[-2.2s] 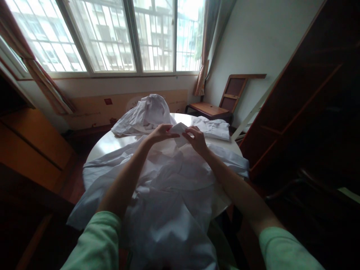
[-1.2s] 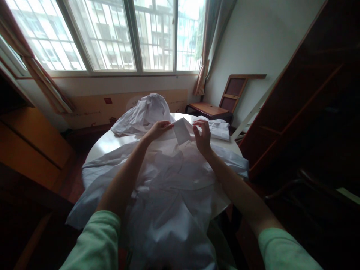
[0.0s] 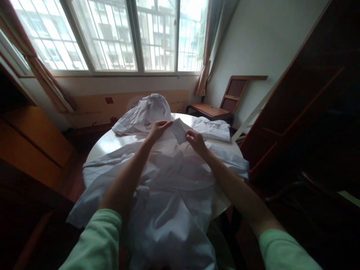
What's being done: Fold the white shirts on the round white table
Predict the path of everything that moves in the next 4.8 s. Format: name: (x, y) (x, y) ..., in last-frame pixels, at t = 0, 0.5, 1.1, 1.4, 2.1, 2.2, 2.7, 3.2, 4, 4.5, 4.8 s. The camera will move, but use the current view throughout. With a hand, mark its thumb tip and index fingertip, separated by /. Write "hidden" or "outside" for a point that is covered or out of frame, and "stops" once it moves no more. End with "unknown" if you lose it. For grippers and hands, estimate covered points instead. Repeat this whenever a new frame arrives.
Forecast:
left hand: (174, 122)/(167, 130) (174, 124)/(169, 131) (178, 126)/(173, 131) (174, 126)/(167, 130) (165, 132)/(166, 130) (165, 131)/(167, 129) (172, 134)/(173, 131) (176, 135)/(178, 134) (190, 149)/(188, 150) (181, 137)/(179, 141) (178, 138)/(175, 142)
right hand: (185, 135)/(187, 139) (178, 141)/(180, 141) (176, 142)/(179, 145) (190, 128)/(191, 131) (193, 133)/(191, 132) (194, 131)/(192, 131) (191, 130)/(190, 131) (186, 134)/(186, 134) (188, 130)/(193, 135) (196, 127)/(189, 132) (191, 133)/(192, 136)

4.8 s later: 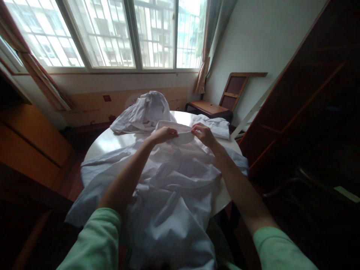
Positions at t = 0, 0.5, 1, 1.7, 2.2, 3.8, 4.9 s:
left hand: (177, 136)/(174, 140) (175, 128)/(168, 138) (164, 133)/(167, 133) (173, 134)/(173, 135) (173, 137)/(174, 141) (162, 138)/(163, 140) (179, 135)/(181, 122)
right hand: (190, 131)/(191, 134) (194, 125)/(197, 132) (190, 129)/(197, 132) (179, 138)/(178, 132) (179, 138)/(178, 140) unknown

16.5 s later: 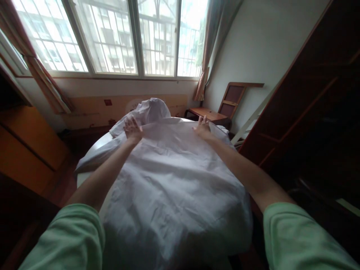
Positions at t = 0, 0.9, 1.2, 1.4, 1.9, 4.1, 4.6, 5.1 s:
left hand: (143, 127)/(136, 119) (147, 146)/(134, 142) (147, 148)/(145, 141) (148, 148)/(146, 143) (148, 149)/(146, 143) (102, 121)/(93, 116) (122, 159)/(123, 154) (121, 160)/(123, 158)

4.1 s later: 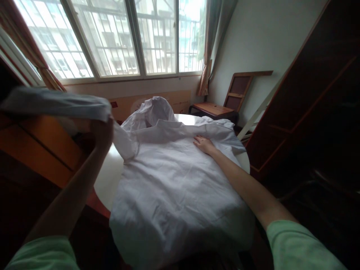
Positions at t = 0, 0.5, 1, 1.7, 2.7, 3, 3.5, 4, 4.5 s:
left hand: (110, 122)/(102, 118) (131, 156)/(131, 152) (129, 157)/(131, 156) (127, 160)/(129, 161) (127, 160)/(128, 162) (127, 160)/(129, 162) (126, 160)/(129, 162) (127, 157)/(129, 158) (126, 159)/(127, 161)
right hand: (194, 142)/(194, 138) (209, 129)/(203, 131) unknown

